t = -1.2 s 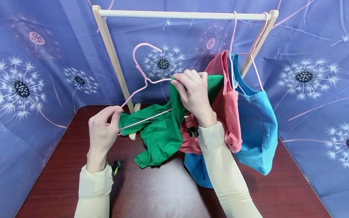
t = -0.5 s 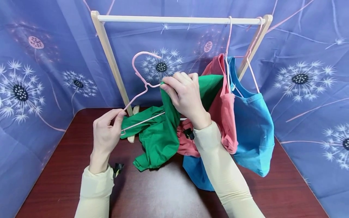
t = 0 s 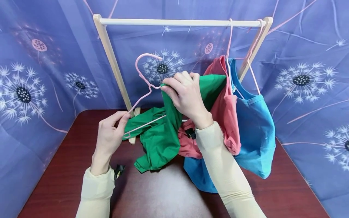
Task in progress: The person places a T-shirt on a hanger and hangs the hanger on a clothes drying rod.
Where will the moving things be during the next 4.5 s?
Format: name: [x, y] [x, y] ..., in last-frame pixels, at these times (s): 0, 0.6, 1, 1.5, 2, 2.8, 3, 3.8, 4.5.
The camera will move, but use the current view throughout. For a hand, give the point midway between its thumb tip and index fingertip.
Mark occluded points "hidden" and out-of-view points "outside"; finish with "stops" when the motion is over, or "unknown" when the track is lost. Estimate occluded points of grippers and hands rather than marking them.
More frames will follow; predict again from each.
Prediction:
green T-shirt: [165, 128] [165, 127] [166, 122] [165, 123] [166, 119] [156, 117] [151, 120] [150, 120] [152, 122]
pink hanger: [154, 94] [160, 87] [164, 78] [165, 76] [169, 72] [175, 75] [175, 76] [170, 77] [167, 76]
left hand: [131, 117] [92, 106] [127, 107] [164, 110] [152, 120] [115, 120] [105, 117] [115, 98] [133, 93]
right hand: [163, 85] [171, 79] [176, 71] [178, 66] [182, 64] [186, 72] [185, 74] [180, 78] [180, 75]

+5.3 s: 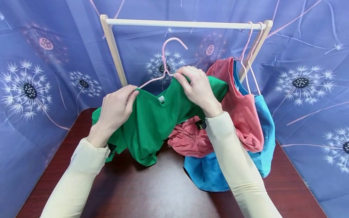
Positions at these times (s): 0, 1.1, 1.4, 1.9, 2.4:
green T-shirt: [154, 120] [152, 119] [151, 116] [150, 111] hidden
pink hanger: [166, 76] [157, 75] [156, 70] [157, 63] hidden
left hand: [140, 92] [140, 85] [131, 84] [122, 80] unknown
right hand: [177, 76] [179, 80] [185, 79] [189, 72] unknown

